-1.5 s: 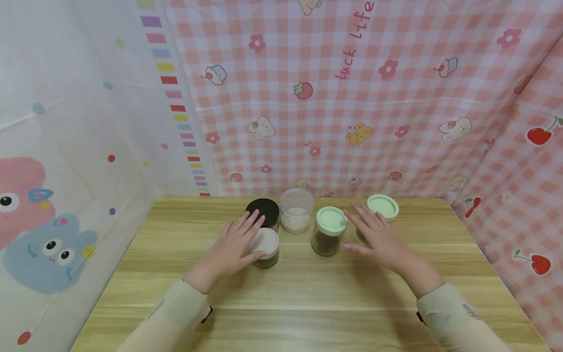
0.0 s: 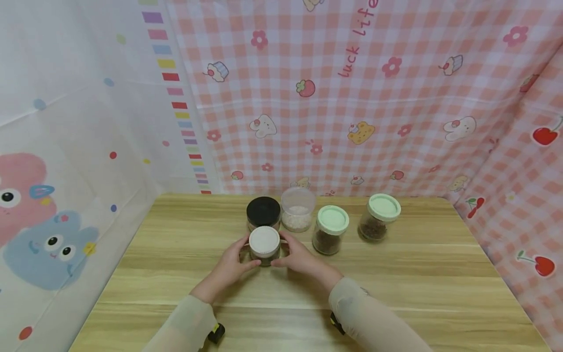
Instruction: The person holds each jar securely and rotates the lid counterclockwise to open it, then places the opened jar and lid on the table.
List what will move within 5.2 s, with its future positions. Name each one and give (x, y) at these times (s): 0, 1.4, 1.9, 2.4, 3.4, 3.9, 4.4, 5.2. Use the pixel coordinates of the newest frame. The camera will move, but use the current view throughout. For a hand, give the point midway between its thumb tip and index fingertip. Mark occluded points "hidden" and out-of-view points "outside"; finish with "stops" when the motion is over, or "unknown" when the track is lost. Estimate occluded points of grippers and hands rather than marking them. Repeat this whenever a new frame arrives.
small glass jar of peppercorns: (266, 254) (276, 265) (286, 273) (299, 281) stops
white jar lid: (264, 241) (276, 252) (286, 261) (299, 271) (303, 273) stops
left hand: (257, 243) (269, 255) (278, 264) (290, 273) (295, 276) (298, 275) (301, 273) (303, 277)
right hand: (273, 242) (282, 256) (291, 266) (303, 274) (306, 276) (304, 264) (297, 268) (294, 270)

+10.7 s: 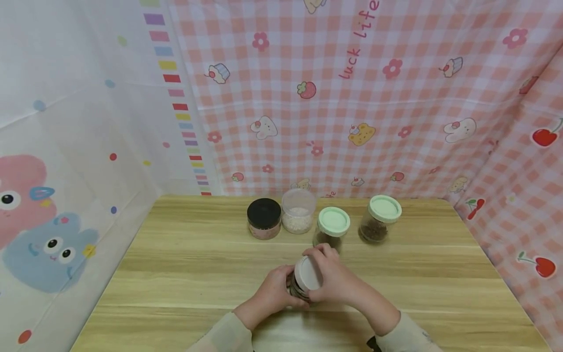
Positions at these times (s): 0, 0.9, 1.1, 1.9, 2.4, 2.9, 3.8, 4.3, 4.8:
small glass jar of peppercorns: (302, 286) (307, 284) (307, 284) (307, 284) (307, 284) (307, 284) (304, 282) (292, 281) (279, 279)
white jar lid: (308, 273) (340, 281) (337, 282) (339, 290) (338, 291) (337, 290) (335, 289) (323, 287) (310, 282)
left hand: (305, 282) (302, 280) (302, 280) (302, 280) (303, 280) (302, 279) (301, 277) (289, 276) (277, 274)
right hand: (303, 269) (334, 272) (332, 274) (335, 284) (334, 287) (331, 287) (331, 285) (320, 282) (309, 278)

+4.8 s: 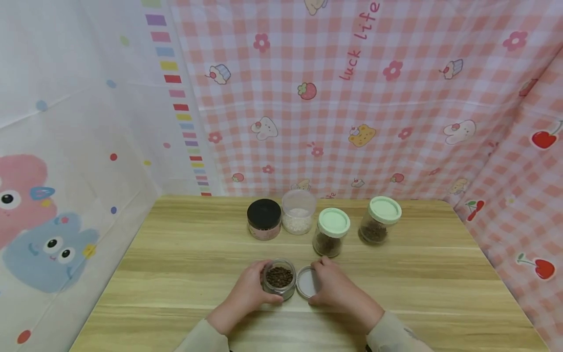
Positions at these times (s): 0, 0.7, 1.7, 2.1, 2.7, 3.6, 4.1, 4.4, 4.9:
small glass jar of peppercorns: (279, 280) (254, 268) (214, 260) (202, 256) (189, 249) (187, 243) stops
white jar lid: (310, 283) (284, 272) (245, 263) (232, 261) (220, 255) stops
left hand: (276, 274) (253, 266) (214, 257) (202, 254) (192, 248) stops
right hand: (309, 278) (284, 269) (247, 261) (236, 257) (224, 252) stops

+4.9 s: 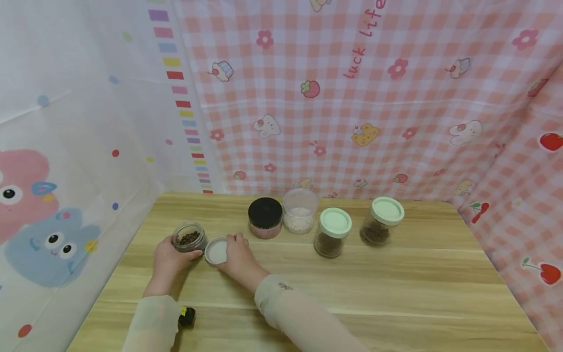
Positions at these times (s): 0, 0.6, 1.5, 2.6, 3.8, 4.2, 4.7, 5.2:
tall glass spice jar: (331, 242) (331, 242) (331, 242) (331, 242) (330, 242) (330, 242) (326, 249) (321, 258)
mint green jar lid: (335, 222) (335, 222) (335, 222) (335, 222) (335, 221) (335, 221) (331, 230) (325, 238)
left hand: (192, 242) (192, 243) (190, 226) (293, 244) (324, 230) (323, 230) (321, 237) (315, 245)
right hand: (223, 248) (226, 244) (272, 265) (352, 244) (338, 226) (337, 227) (333, 234) (327, 244)

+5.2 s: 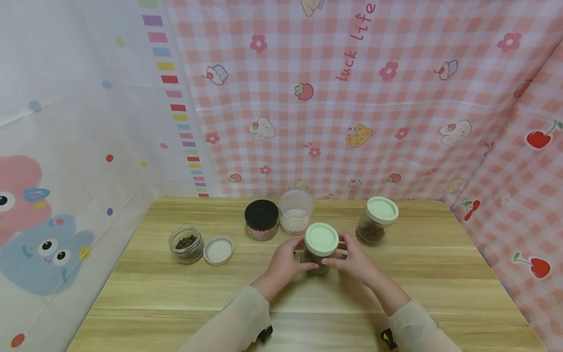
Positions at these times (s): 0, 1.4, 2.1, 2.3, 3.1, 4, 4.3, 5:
tall glass spice jar: (318, 258) (301, 280) (298, 278) stops
mint green jar lid: (321, 239) (304, 262) stops
left hand: (312, 246) (294, 269) (300, 266) stops
right hand: (323, 244) (306, 268) (299, 258) (295, 257) stops

